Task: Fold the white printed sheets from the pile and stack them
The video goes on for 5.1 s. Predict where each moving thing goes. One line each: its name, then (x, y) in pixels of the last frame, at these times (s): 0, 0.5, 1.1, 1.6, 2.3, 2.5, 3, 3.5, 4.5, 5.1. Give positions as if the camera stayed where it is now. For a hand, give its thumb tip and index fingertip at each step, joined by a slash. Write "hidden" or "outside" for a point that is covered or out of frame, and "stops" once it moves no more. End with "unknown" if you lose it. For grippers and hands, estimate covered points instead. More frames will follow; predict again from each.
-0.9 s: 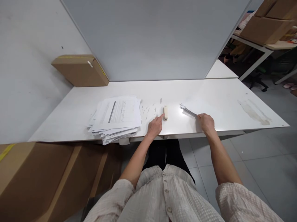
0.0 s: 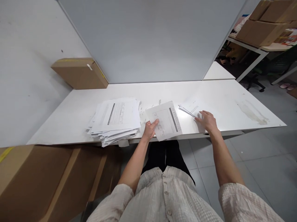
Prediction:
white printed form with dark stripe: (165, 120) (165, 121) (164, 120) (157, 122) hidden hidden hidden hidden hidden hidden
white sheet with faint diagram: (196, 111) (195, 111) (195, 112) (177, 115) (167, 118) (170, 114) (168, 115) (171, 116) (169, 125) (180, 138)
left hand: (158, 120)/(159, 116) (158, 120)/(159, 116) (157, 119)/(159, 117) (157, 119)/(160, 118) (160, 119)/(161, 116) (159, 116)/(158, 110) (158, 118)/(158, 113) (155, 119)/(149, 112) (157, 122)/(159, 121) (163, 124)/(163, 125)
right hand: (197, 118)/(199, 113) (202, 114)/(200, 115) (205, 114)/(203, 115) (192, 112)/(191, 114) (178, 116)/(176, 115) (181, 114)/(181, 113) (177, 116)/(177, 115) (181, 110)/(178, 113) (175, 116)/(175, 118) (184, 132)/(187, 134)

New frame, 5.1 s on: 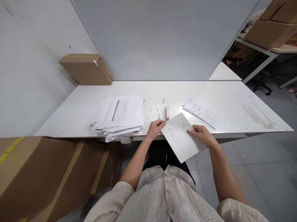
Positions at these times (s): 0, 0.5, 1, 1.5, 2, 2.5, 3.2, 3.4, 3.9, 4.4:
white sheet with faint diagram: (182, 137) (183, 140) (182, 137) (179, 134) (187, 126) (125, 109) (122, 111) stops
white printed form with dark stripe: (200, 113) (200, 113) (200, 113) (200, 113) (200, 113) (200, 113) (200, 113) (200, 113) (199, 109) (179, 121)
left hand: (165, 123)/(166, 124) (165, 121)/(166, 121) (163, 119)/(168, 115) (161, 121)/(169, 116) (162, 121)/(169, 117) (168, 126)/(169, 116) (162, 121)/(168, 115) (161, 122)/(168, 115) (163, 121)/(168, 114) (166, 123)/(169, 118)
right hand: (187, 131)/(189, 134) (190, 135)/(189, 136) (189, 134)/(188, 135) (185, 132)/(184, 133) (196, 127)/(195, 127) (133, 104)/(136, 107) (201, 119)/(203, 115) (202, 119)/(202, 117) (208, 115)/(206, 116) (189, 131)/(186, 131)

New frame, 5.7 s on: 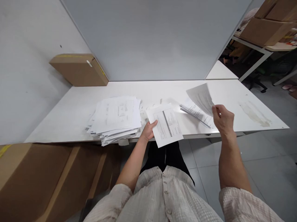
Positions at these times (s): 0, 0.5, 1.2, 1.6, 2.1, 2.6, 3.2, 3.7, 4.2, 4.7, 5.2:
white printed form with dark stripe: (165, 125) (154, 126) hidden hidden hidden hidden hidden hidden hidden hidden hidden
white sheet with printed paragraphs: (202, 99) (170, 124) (174, 114) (172, 116) (171, 114) (169, 126) (169, 127) (182, 143) (181, 137) (179, 135) (189, 122)
left hand: (158, 121)/(160, 118) (156, 118)/(160, 117) (162, 116)/(163, 112) (158, 117)/(161, 117) (157, 116)/(159, 117) (159, 123)/(156, 114) (162, 124)/(159, 115) (164, 126)/(164, 128) (160, 121)/(162, 117) (159, 122)/(166, 116) (159, 123)/(166, 117)
right hand: (213, 108)/(211, 109) (183, 119)/(183, 122) (183, 117)/(181, 115) (180, 119)/(179, 115) (182, 117)/(181, 116) (184, 120)/(180, 122) (187, 121)/(181, 123) (188, 138)/(186, 138) (187, 136)/(184, 134) (184, 135)/(182, 132) (195, 125)/(195, 122)

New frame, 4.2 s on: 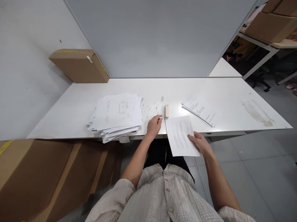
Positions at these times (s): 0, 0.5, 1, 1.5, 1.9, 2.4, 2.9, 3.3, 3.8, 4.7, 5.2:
white sheet with printed paragraphs: (182, 136) (180, 134) (191, 121) (124, 108) (119, 110) stops
white printed form with dark stripe: (200, 111) (200, 111) (200, 111) (200, 111) (200, 111) (200, 111) (201, 110) hidden (178, 128) (173, 123) (169, 123)
white sheet with printed text: hidden hidden hidden hidden hidden hidden hidden (199, 111) (199, 111) (197, 110) (208, 107)
left hand: (162, 119)/(163, 116) (161, 120)/(168, 115) (161, 121)/(167, 116) (167, 125)/(169, 115) (162, 121)/(169, 116) (160, 121)/(167, 114) (161, 121)/(166, 113) (164, 119)/(163, 110) (164, 122)/(166, 118) (161, 120)/(163, 115) (161, 119)/(164, 116)
right hand: (188, 135)/(186, 132) (186, 133)/(183, 131) (198, 123)/(197, 121) (131, 105)/(133, 109) (175, 111)/(177, 112) (199, 116)/(200, 114) (201, 114)/(201, 117) (209, 114)/(206, 114) (196, 119)/(194, 119) (199, 114)/(198, 117) (225, 109)/(221, 111)

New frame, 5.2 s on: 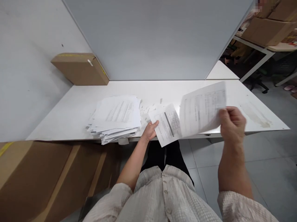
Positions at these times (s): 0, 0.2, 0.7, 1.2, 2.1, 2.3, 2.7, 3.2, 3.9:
white printed form with dark stripe: (165, 125) (157, 127) hidden hidden hidden hidden hidden hidden hidden
white sheet with printed text: (202, 109) (176, 124) (166, 126) (173, 120) (172, 119) (173, 118) (170, 127) (175, 125) (179, 137)
left hand: (159, 121)/(162, 118) (158, 120)/(162, 120) (161, 122)/(163, 119) (161, 117)/(161, 112) (158, 117)/(158, 113) (157, 118)/(150, 110) (161, 124)/(159, 116) (159, 123)/(156, 115) (159, 122)/(165, 115)
right hand: (220, 111)/(217, 112) (188, 117)/(188, 120) (179, 120)/(180, 117) (183, 118)/(181, 116) (183, 116)/(182, 115) (186, 113)/(182, 114) (180, 118)/(178, 120) (185, 119)/(185, 121) (186, 134)/(184, 132)

